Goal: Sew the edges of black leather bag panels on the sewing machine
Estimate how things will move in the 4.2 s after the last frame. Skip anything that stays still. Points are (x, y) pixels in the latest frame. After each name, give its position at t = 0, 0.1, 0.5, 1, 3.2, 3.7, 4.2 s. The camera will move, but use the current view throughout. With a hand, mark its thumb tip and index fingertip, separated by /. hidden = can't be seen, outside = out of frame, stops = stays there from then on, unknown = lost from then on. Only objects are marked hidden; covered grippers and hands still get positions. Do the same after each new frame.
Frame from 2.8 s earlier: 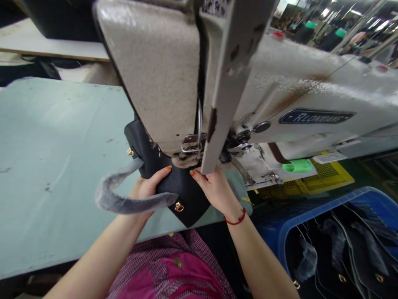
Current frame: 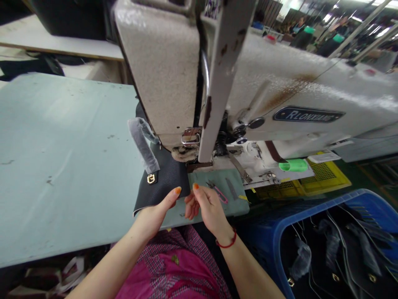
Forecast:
black leather bag panel with wrapped handle: (160, 170) (161, 170) (161, 172) (160, 164) (140, 187) (140, 185) (132, 188)
left hand: (173, 194)/(172, 196) (174, 192)/(173, 197) (176, 191)/(175, 199) (177, 179)/(175, 191) (187, 187)/(190, 184) (149, 189)/(153, 158) (169, 196)/(168, 160)
right hand: (194, 185)/(186, 204) (194, 185)/(187, 203) (187, 189)/(186, 203) (187, 180)/(183, 192) (196, 188)/(191, 198) (174, 169)/(183, 186) (182, 171)/(188, 187)

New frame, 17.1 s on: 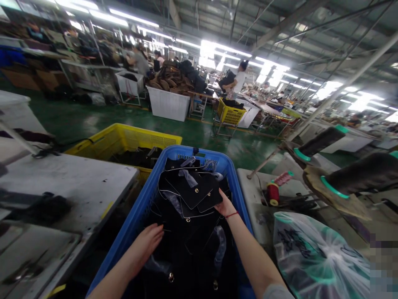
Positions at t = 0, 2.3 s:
stack of black leather bag panels: (190, 249) (192, 193)
left hand: (162, 225)/(162, 222) (174, 188)/(176, 194)
right hand: (218, 189)/(213, 192) (211, 181)/(210, 180)

